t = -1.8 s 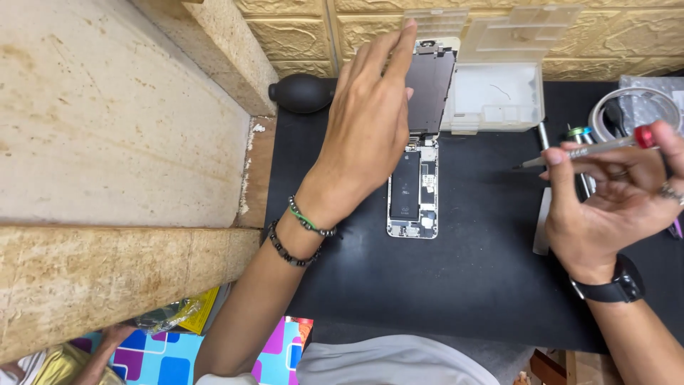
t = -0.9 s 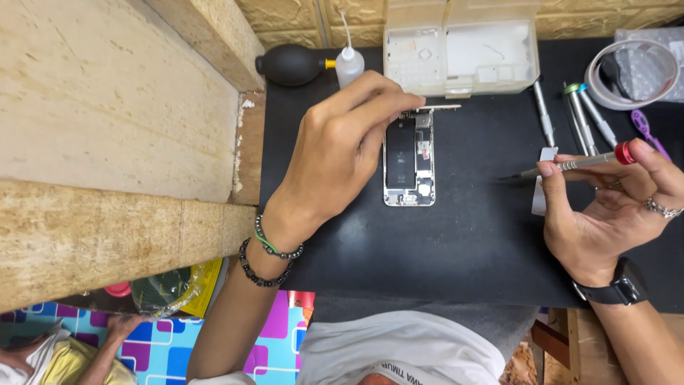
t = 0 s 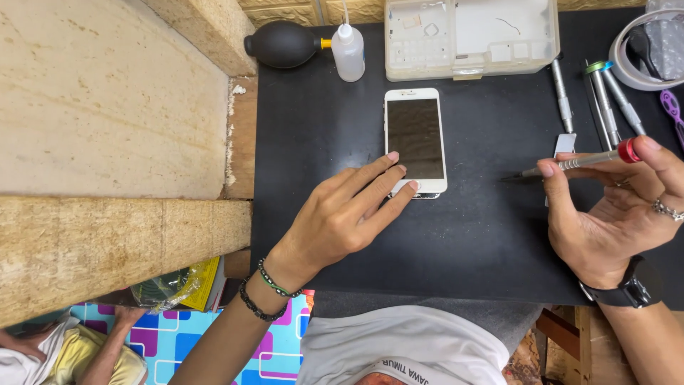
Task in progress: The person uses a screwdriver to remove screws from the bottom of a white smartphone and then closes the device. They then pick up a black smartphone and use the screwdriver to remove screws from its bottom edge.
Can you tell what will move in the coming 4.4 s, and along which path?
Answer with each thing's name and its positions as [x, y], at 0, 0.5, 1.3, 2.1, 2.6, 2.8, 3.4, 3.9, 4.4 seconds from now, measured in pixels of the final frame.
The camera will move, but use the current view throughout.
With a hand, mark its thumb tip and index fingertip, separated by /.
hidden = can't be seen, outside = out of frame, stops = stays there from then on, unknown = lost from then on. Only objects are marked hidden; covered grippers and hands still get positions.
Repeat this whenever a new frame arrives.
red-capped silver screwdriver: [575, 163] [573, 162] [571, 161] [572, 160] [555, 118] [579, 100] stops
left hand: [394, 180]/[409, 188] [397, 190]/[407, 194] [398, 197]/[394, 212] [403, 203]/[408, 199] [391, 206]/[411, 193] [382, 209]/[412, 193] [361, 208]/[418, 193] [409, 206]/[430, 155] [398, 200]/[422, 182]
right hand: [547, 158]/[633, 145] [542, 160]/[626, 143] [544, 159]/[628, 139] [544, 158]/[625, 139] [541, 120]/[585, 63] [581, 104]/[596, 65] [580, 98]/[588, 86] [418, 202]/[443, 163] [425, 195]/[438, 164]

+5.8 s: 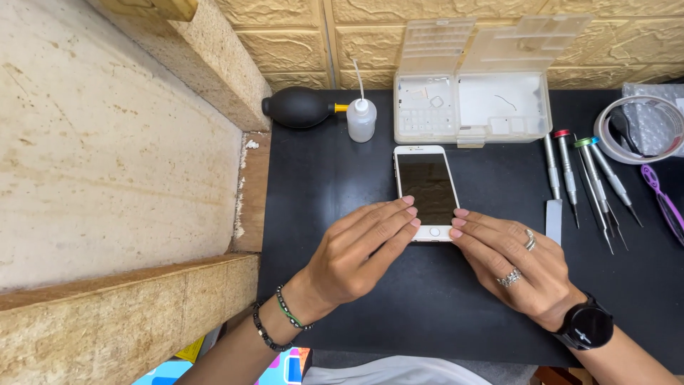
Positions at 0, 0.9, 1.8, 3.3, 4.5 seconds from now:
white smartphone under repair: [425, 192] [435, 220] [434, 203] [440, 209] [454, 232]
left hand: [414, 225]/[417, 225] [419, 201]/[401, 177] [434, 211]/[422, 186] [438, 229]/[415, 209] [434, 210]/[447, 219]
right hand: [455, 236]/[453, 229] [471, 267]/[460, 257] [497, 203]/[490, 177] [476, 210]/[475, 228] [499, 219]/[477, 219]

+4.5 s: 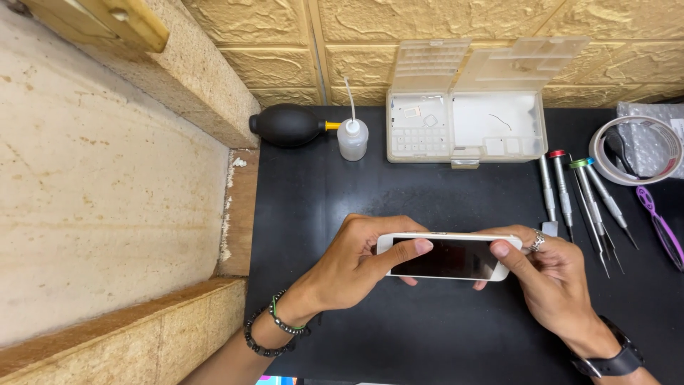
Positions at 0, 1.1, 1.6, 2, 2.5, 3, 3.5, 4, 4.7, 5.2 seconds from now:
white smartphone under repair: [449, 257] [445, 230] [453, 228] [451, 221] [455, 223] [460, 222] [450, 228] [450, 228] [455, 248] [452, 240]
left hand: [428, 243]/[442, 248] [429, 241]/[415, 224] [433, 241]/[430, 233] [437, 257]/[423, 241] [439, 256]/[431, 238] [441, 265]/[431, 242] [423, 237]/[429, 225] [423, 234]/[423, 207] [444, 259]/[442, 254] [442, 261]/[432, 250]
right hand: [495, 244]/[472, 242] [460, 251]/[458, 226] [480, 233]/[481, 208] [479, 235]/[474, 252] [504, 218]/[465, 260] [516, 221]/[503, 241] [496, 236]/[508, 233] [494, 243]/[505, 245] [461, 257]/[474, 241] [477, 251]/[488, 250]

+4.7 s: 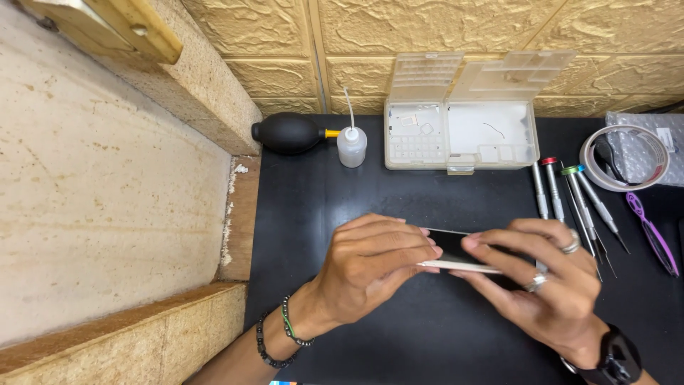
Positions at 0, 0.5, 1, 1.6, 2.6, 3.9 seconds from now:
white smartphone under repair: [449, 251] [446, 244] [447, 243] [452, 240] [461, 261] [458, 248]
left hand: [438, 262]/[437, 257] [436, 264]/[426, 253] [427, 259]/[421, 247] [413, 236]/[406, 228] [418, 236]/[417, 237] [439, 259]/[398, 180]
right hand: [456, 261]/[468, 245] [471, 255]/[481, 253] [470, 259]/[492, 250] [487, 267]/[515, 263] [498, 288]/[524, 279] [485, 303]/[489, 301]

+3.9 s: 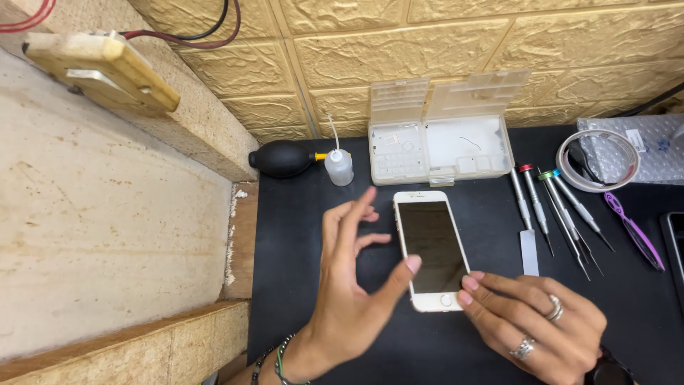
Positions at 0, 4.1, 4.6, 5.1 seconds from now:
white smartphone under repair: [432, 249] hidden hidden [366, 231]
right hand: [459, 298]/[462, 296] outside outside outside

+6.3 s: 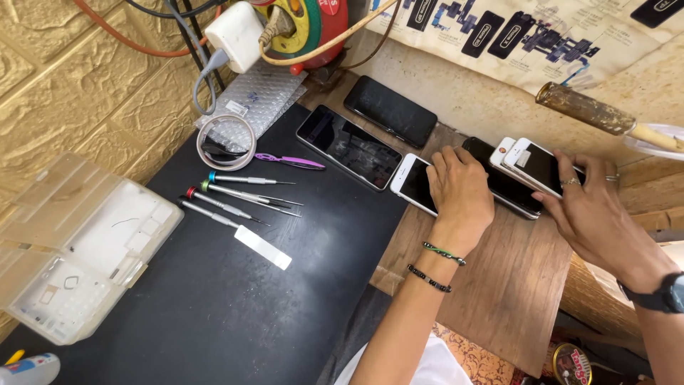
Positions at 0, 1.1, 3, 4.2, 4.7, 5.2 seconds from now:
black smartphone with home button: [506, 182] [519, 179] outside [137, 289] [158, 305] [148, 332]
stack of small white phones: [538, 170] [572, 163] hidden hidden hidden hidden
left hand: [482, 182]/[462, 159] [506, 174]/[498, 142] outside [148, 333]/[161, 337] [129, 341]/[127, 309] [102, 336]/[108, 318]
right hand: [537, 200]/[552, 153] [570, 190]/[606, 140] [367, 265]/[352, 231] [125, 276]/[137, 255] [144, 306]/[134, 282] [139, 322]/[140, 314]

